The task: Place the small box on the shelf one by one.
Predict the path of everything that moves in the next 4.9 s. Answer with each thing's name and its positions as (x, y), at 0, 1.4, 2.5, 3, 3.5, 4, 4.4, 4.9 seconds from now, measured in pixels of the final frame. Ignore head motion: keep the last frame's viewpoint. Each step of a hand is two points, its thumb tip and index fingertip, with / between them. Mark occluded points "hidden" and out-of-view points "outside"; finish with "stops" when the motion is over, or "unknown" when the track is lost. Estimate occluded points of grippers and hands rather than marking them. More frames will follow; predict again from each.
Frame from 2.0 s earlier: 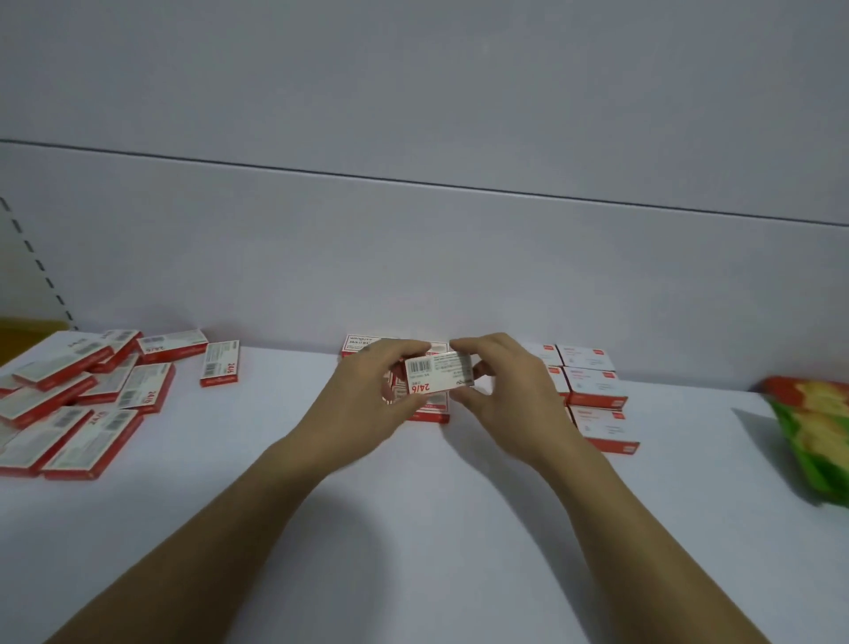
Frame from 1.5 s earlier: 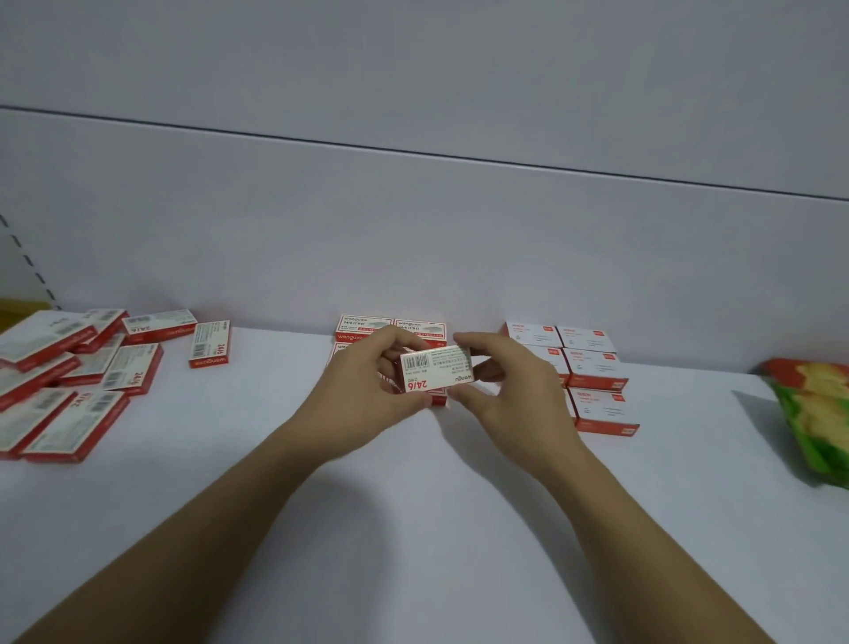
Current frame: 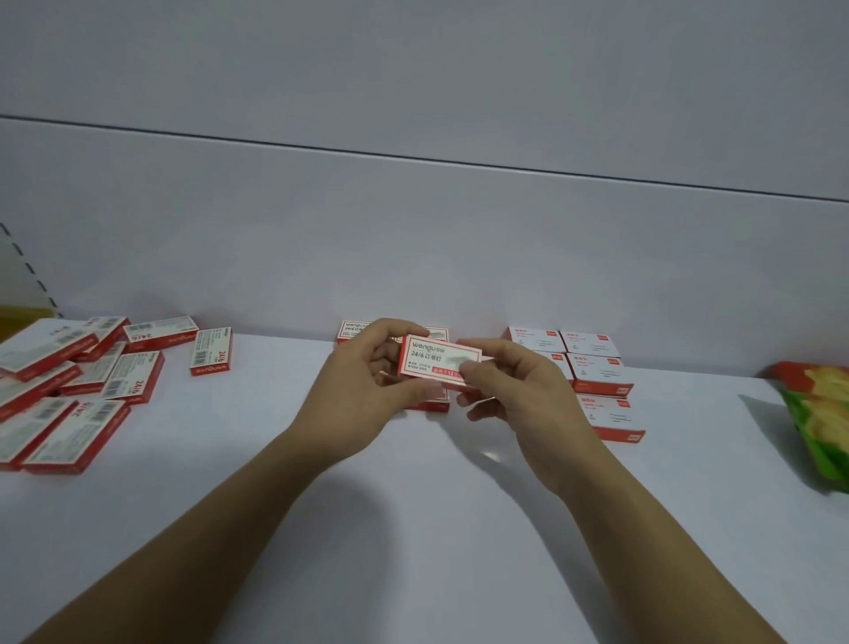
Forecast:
small red and white staple box: (439, 361) (359, 324) (362, 354) (363, 353) (363, 353) (363, 353) (363, 353) hidden
small red and white staple box: (211, 351) (211, 351) (211, 351) (211, 351) (210, 348) (206, 350) (225, 348) (319, 326)
left hand: (437, 394)/(428, 341) (345, 341)/(350, 306) (351, 358)/(352, 333) (335, 351)/(335, 301) (165, 348)/(159, 304) (112, 364)/(100, 306) (151, 344)/(148, 293) (283, 339)/(281, 263)
right hand: (463, 366)/(454, 348) (398, 323)/(399, 295) (372, 372)/(392, 336) (359, 359)/(382, 312) (185, 359)/(231, 337) (192, 355)/(207, 335) (212, 358)/(231, 344) (311, 331)/(307, 296)

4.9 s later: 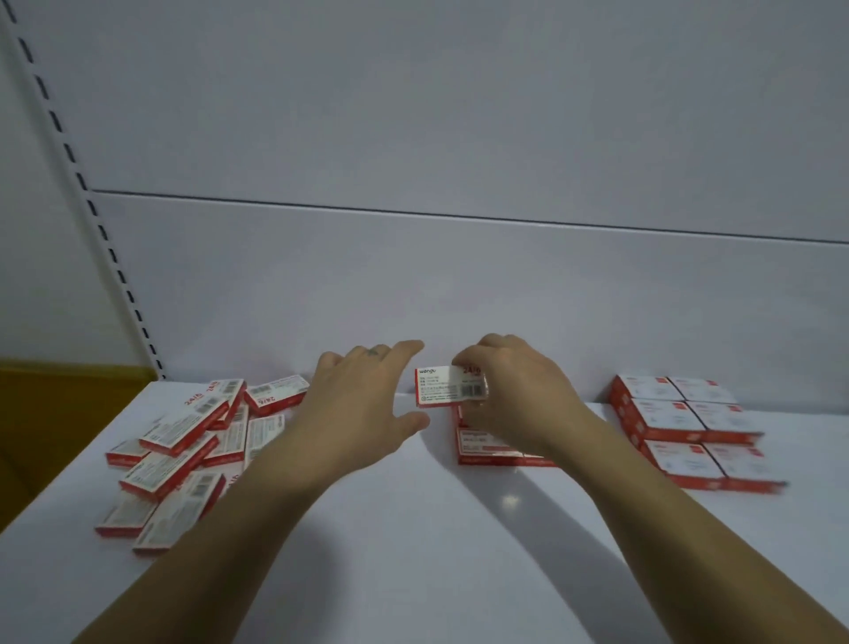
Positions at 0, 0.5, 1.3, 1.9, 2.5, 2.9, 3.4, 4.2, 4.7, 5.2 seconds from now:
small red and white staple box: (451, 385) (488, 402) (491, 416) (494, 428) (513, 428) (510, 410) (498, 403) (544, 409) (544, 410) (554, 410)
left hand: (437, 403)/(426, 326) (485, 427)/(476, 381) (489, 449)/(484, 395) (506, 459)/(479, 408) (491, 425)/(487, 408) (495, 433)/(495, 393) (479, 422)/(470, 375) (477, 442)/(476, 409) (481, 443)/(477, 407) (374, 422)/(368, 386)
right hand: (460, 393)/(447, 357) (510, 419)/(501, 365) (482, 439)/(508, 377) (517, 406)/(484, 401) (513, 439)/(502, 379) (526, 405)/(523, 400) (506, 432)/(512, 377) (556, 419)/(560, 400) (548, 418)/(553, 406) (407, 426)/(420, 357)

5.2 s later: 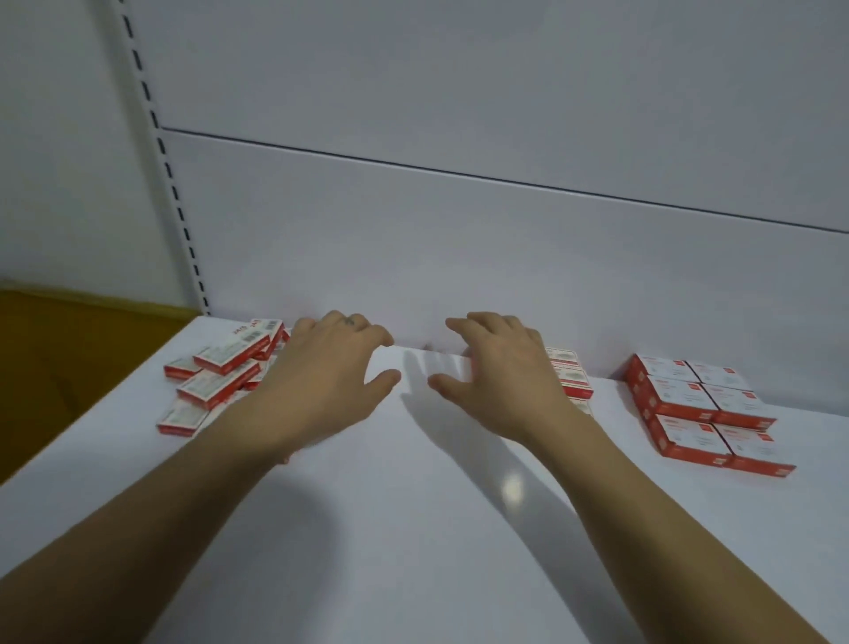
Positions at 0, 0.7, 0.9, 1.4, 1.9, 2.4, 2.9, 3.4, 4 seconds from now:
small red and white staple box: (231, 349) (225, 343) (235, 342) (307, 326) (443, 360) (419, 360) (429, 359) (422, 352) (425, 338)
left hand: (401, 361)/(396, 332) (235, 356)/(209, 324) (249, 357)/(221, 324) (319, 339)/(305, 283) (436, 380)/(442, 334) (421, 382)/(424, 334) (435, 392)/(428, 349) (419, 369)/(412, 316) (414, 365)/(413, 327)
right hand: (431, 368)/(446, 310) (217, 375)/(239, 329) (238, 368)/(252, 327) (355, 355)/(367, 303) (449, 374)/(467, 322) (410, 363)/(442, 323) (442, 345)/(425, 327) (442, 367)/(440, 356) (458, 343)/(443, 321)

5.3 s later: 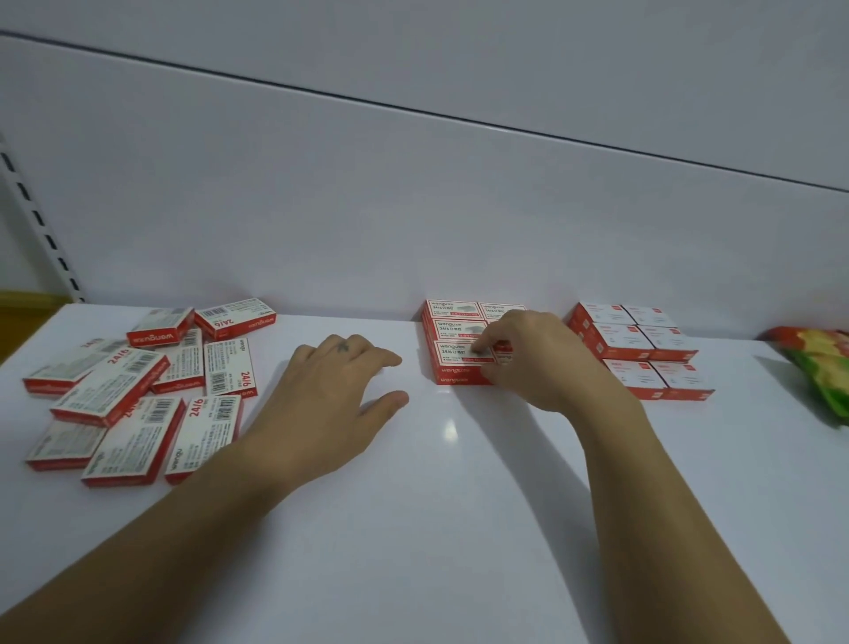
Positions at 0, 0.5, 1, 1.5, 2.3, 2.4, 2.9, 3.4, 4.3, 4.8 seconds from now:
small red and white staple box: (204, 436) (204, 436) (204, 436) (204, 436) (240, 431) (242, 427) (299, 377) (378, 338) (346, 342) (356, 350)
left hand: (406, 386)/(399, 355) (411, 388)/(405, 351) (373, 378)/(365, 332) (247, 464)/(240, 376) (283, 436)/(261, 369) (293, 432)/(250, 361) (303, 397)/(304, 301) (359, 365)/(362, 301) (362, 366)/(354, 315) (370, 379)/(353, 334)
right hand: (484, 360)/(468, 344) (489, 365)/(472, 347) (392, 370)/(391, 310) (267, 441)/(258, 353) (302, 451)/(293, 363) (302, 449)/(293, 362) (320, 411)/(320, 326) (389, 360)/(389, 306) (357, 350)/(362, 305) (384, 339)/(346, 326)

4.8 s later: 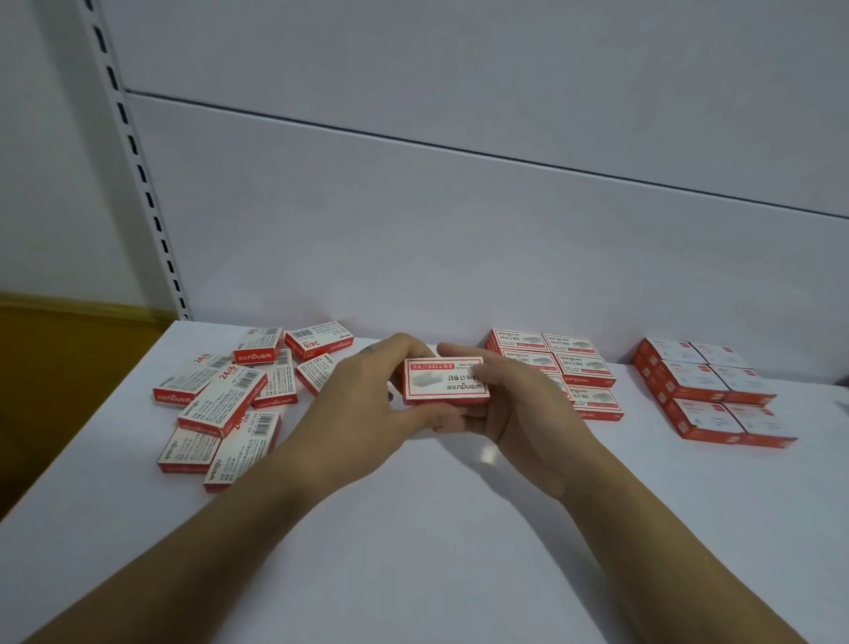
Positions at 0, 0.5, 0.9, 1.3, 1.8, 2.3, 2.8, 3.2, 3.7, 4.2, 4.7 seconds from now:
small red and white staple box: (446, 380) (461, 381) (457, 363) (463, 351) (496, 342) (618, 362) (618, 391) (610, 392) (626, 399) stops
left hand: (460, 409)/(445, 365) (441, 377)/(443, 333) (450, 398)/(455, 336) (428, 359)/(441, 311) (472, 366)/(473, 314) (572, 378)/(561, 335) (553, 404)/(534, 371) (545, 404)/(532, 374) (557, 396)/(537, 346) (374, 398)/(343, 343) (316, 429)/(282, 376)
right hand: (469, 370)/(432, 355) (455, 411)/(447, 332) (473, 357)/(455, 346) (466, 372)/(470, 322) (496, 373)/(492, 311) (621, 379)/(608, 344) (625, 401)/(609, 377) (614, 402)/(601, 387) (576, 399)/(577, 344) (395, 415)/(387, 356) (338, 402)/(353, 381)

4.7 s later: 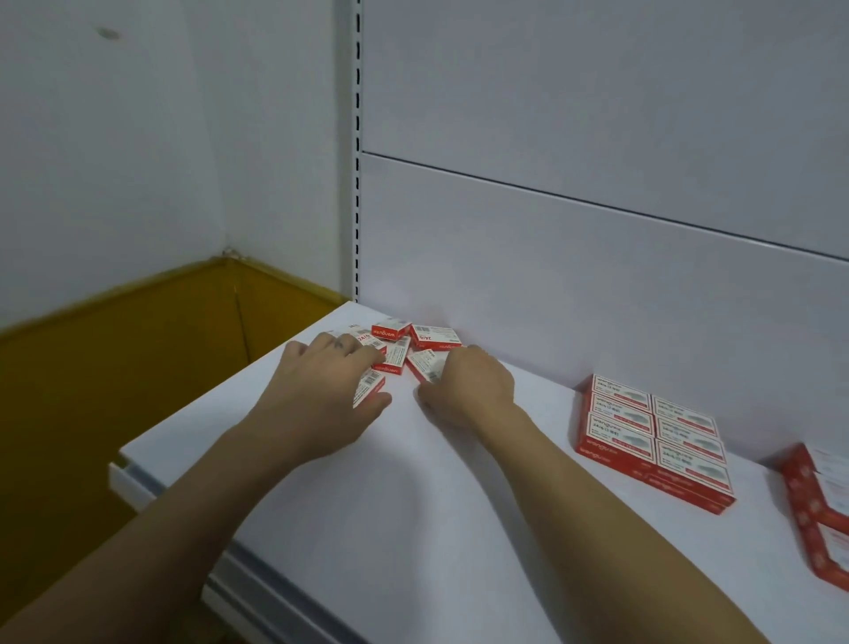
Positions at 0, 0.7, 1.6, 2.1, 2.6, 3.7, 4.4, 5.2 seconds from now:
small red and white staple box: (427, 365) (588, 407) (625, 450) (634, 469) (629, 458) (627, 445) (591, 482) (610, 477)
left hand: (396, 383)/(389, 343) (582, 440)/(597, 374) (627, 476)/(652, 430) (656, 515)/(658, 454) (635, 487)/(664, 414) (650, 489)/(650, 425) (616, 498)/(626, 475) (643, 478)/(646, 434)
right hand: (426, 382)/(444, 373) (622, 431)/(608, 387) (629, 461)/(662, 419) (677, 475)/(638, 442) (674, 467)/(671, 469) (677, 455)/(677, 429) (711, 459)/(698, 470) (656, 467)/(664, 423)

